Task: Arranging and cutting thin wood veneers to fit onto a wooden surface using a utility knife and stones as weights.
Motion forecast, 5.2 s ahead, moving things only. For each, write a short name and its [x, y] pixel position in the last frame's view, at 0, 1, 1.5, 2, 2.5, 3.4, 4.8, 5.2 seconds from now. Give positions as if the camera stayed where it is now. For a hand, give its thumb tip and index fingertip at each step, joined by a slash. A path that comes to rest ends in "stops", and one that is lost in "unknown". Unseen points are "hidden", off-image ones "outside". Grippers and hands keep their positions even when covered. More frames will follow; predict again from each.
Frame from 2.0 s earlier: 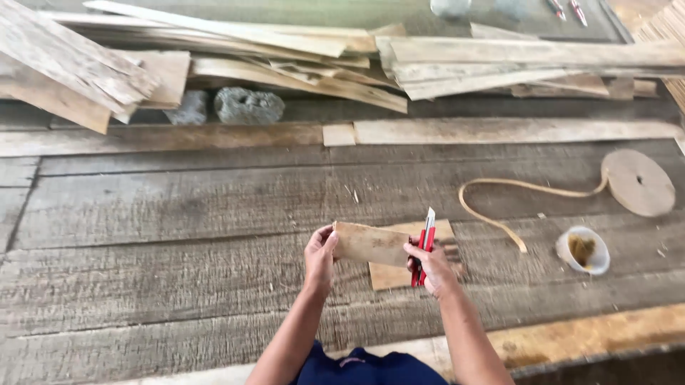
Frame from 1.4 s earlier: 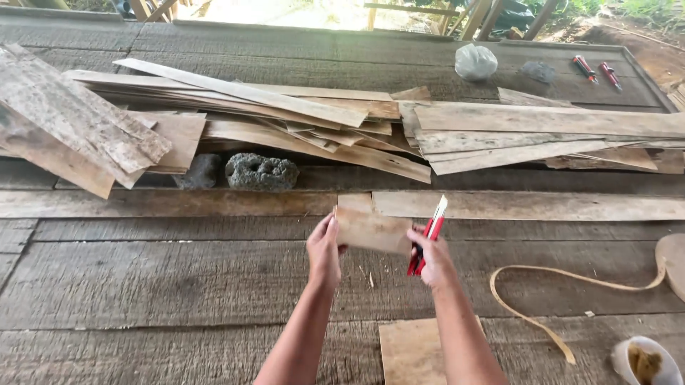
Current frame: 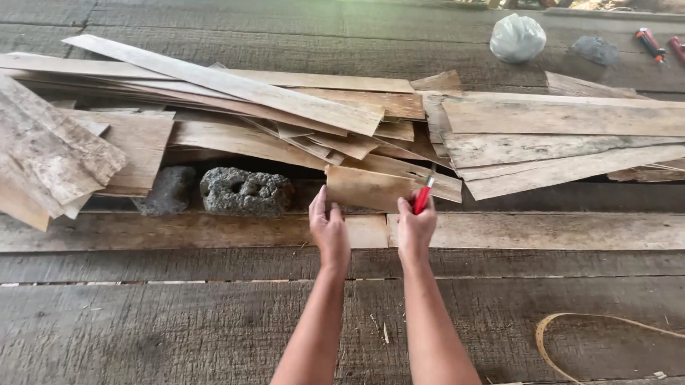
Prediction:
red utility knife: [423, 197] [465, 370] outside outside outside outside outside outside
left hand: [339, 207]/[325, 184] outside outside outside outside outside outside outside
right hand: [400, 201]/[407, 199] outside/[469, 369] outside outside outside outside outside outside

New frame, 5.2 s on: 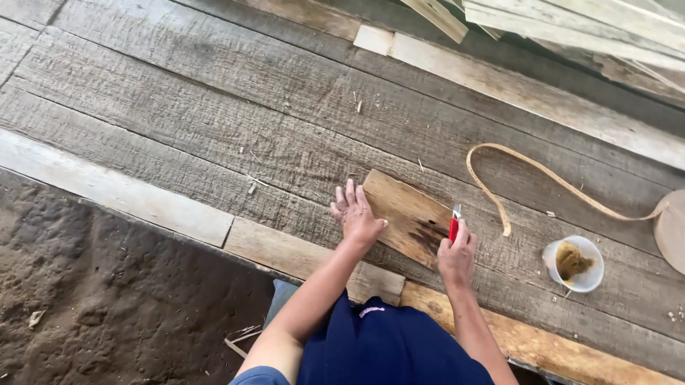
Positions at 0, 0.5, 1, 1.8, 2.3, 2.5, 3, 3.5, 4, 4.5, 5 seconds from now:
red utility knife: [454, 227] [421, 207] [316, 171] [296, 165] [191, 122] [157, 118] [118, 95] [98, 69] [83, 73] stops
rectangular veneer piece with dark stain: [407, 219] [372, 199] [288, 170] [275, 164] [199, 123] [161, 121] [120, 103] [110, 73] stops
left hand: [386, 225]/[358, 187] [313, 183]/[316, 165] [219, 160]/[218, 143] [212, 172]/[203, 137] [114, 117]/[113, 90] [60, 105]/[60, 80] [20, 80]/[19, 55] [10, 49]/[13, 29] [49, 8]/outside outside outside
right hand: [447, 243]/[459, 220] [413, 221]/[424, 195] [311, 190]/[303, 161] [283, 180]/[282, 157] [162, 130]/[157, 105] [124, 121]/[116, 96] [77, 89]/[70, 67] [51, 55]/[40, 29] outside outside outside

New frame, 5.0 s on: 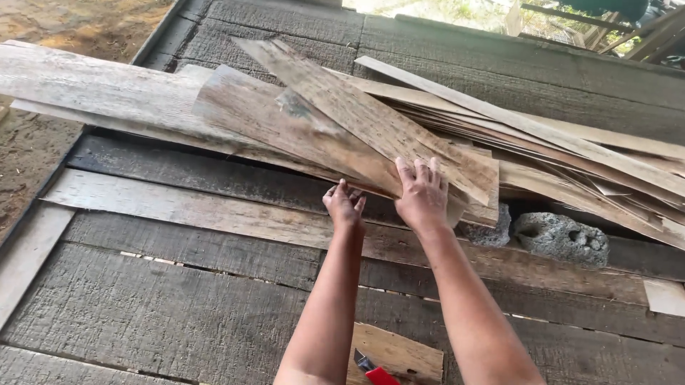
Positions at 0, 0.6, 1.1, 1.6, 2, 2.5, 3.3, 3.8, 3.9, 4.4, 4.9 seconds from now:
red utility knife: [379, 375] [379, 375] [379, 375] [379, 375] [379, 375] [379, 375] [379, 375] [379, 375] [379, 375] [381, 382] [395, 372]
rectangular veneer piece with dark stain: [396, 358] [396, 358] [396, 358] [396, 358] [396, 358] [396, 358] [396, 358] [396, 358] [396, 358] [396, 358] [361, 351]
bundle of long veneer sheets: [332, 123] [347, 127] [371, 145] [411, 337] outside outside outside outside outside outside outside
short reddish veneer with dark knot: [342, 152] [353, 154] [391, 196] outside outside outside outside outside outside outside outside
long wide pale veneer sheet: [171, 102] [190, 109] [192, 124] outside outside outside outside outside outside outside outside
left hand: [341, 179]/[336, 185] [340, 152]/[334, 151] [380, 191]/[376, 201] outside outside outside outside outside outside outside outside
right hand: [406, 199]/[399, 162] [413, 182]/[408, 157] [467, 231]/[470, 197] outside outside outside outside outside outside outside outside

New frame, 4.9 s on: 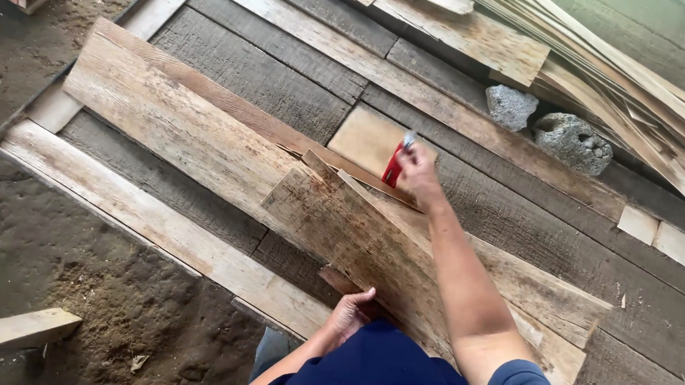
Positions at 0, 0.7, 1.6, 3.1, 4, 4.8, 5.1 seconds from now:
red utility knife: [395, 164] [417, 165] [481, 220] [491, 347] [381, 203] [344, 153] [339, 149]
rectangular veneer piece with dark stain: [377, 148] [409, 141] [444, 253] hidden [465, 288] stops
bundle of long veneer sheets: [353, 235] [350, 231] [349, 218] [238, 166] stops
short reddish veneer with dark knot: [348, 289] [360, 294] [380, 302] [367, 254] [306, 117] [261, 82] [261, 78]
long wide pale veneer sheet: [236, 166] [241, 163] [245, 155] [213, 158] stops
left hand: [371, 289]/[370, 300] [381, 310]/[354, 328] [378, 285]/[373, 299] [291, 267]/[296, 256] [186, 93]/[194, 91] [226, 74]/[226, 62] [234, 61]/[234, 51]
right hand: [398, 153]/[397, 150] [413, 169]/[415, 161] [479, 230]/[479, 226] [480, 328]/[479, 337] [360, 160]/[371, 164] [322, 117]/[335, 120] [317, 111]/[331, 115]

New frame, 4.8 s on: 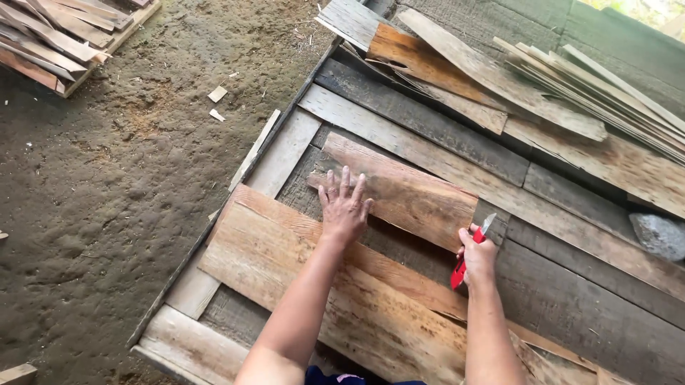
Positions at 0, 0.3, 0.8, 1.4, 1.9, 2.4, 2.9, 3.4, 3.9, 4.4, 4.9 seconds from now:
red utility knife: [470, 252] [462, 235] [462, 216] [470, 198] [477, 191] [471, 191] [460, 183] [466, 185] [470, 194] [496, 204] [494, 323]
short reddish veneer with dark knot: [396, 192] [390, 185] [389, 178] [385, 177] [385, 178] [383, 180] [381, 175] [381, 177] stops
left hand: [372, 200]/[363, 178] [369, 175]/[361, 156] [367, 169]/[361, 149] [374, 165]/[360, 142] [376, 161]/[362, 139] [381, 163]/[364, 138] [379, 162]/[359, 137] [378, 162]/[358, 138] [378, 161]/[358, 137] [378, 161]/[359, 136] [422, 232]/[418, 210]
right hand: [463, 230]/[471, 228] [455, 222]/[464, 219] [451, 218]/[464, 202] [447, 210]/[460, 195] [444, 212]/[461, 193] [446, 216]/[459, 198] [426, 209]/[451, 191] [435, 211]/[456, 188] [437, 215]/[455, 192] [455, 220]/[476, 200] [424, 341]/[419, 303]

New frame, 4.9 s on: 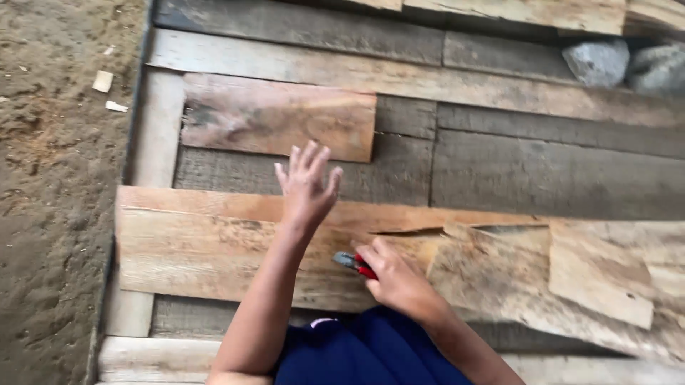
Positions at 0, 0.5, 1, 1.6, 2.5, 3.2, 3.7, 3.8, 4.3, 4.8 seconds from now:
red utility knife: [364, 267] [486, 384] outside outside outside hidden hidden hidden hidden hidden
rectangular veneer piece with dark stain: [599, 275] [599, 275] [599, 275] [578, 294] [615, 327] [602, 308] stops
bundle of long veneer sheets: [428, 267] [428, 267] [458, 278] [442, 263] [458, 294] [455, 273] stops
long wide pale veneer sheet: [337, 269] [337, 269] [337, 269] [337, 269] [367, 261] [536, 221] [596, 190] [597, 187] [597, 170] [580, 157]
left hand: [338, 173]/[328, 152] [454, 268]/[442, 236] [488, 270]/[483, 268] [459, 313]/[465, 281] [472, 275]/[467, 260] [609, 223]/[606, 202] [509, 166]/[495, 143] [512, 152]/[499, 154] [538, 154]/[556, 125] [390, 146]/[372, 123]
right hand: [372, 279]/[356, 246] [425, 356]/[424, 344] [540, 303]/[538, 297] [542, 275]/[545, 249] [533, 303]/[549, 312] [571, 272]/[561, 250] [657, 225]/[658, 207] outside/[676, 214] [571, 201]/[576, 193] [566, 181]/[573, 178]

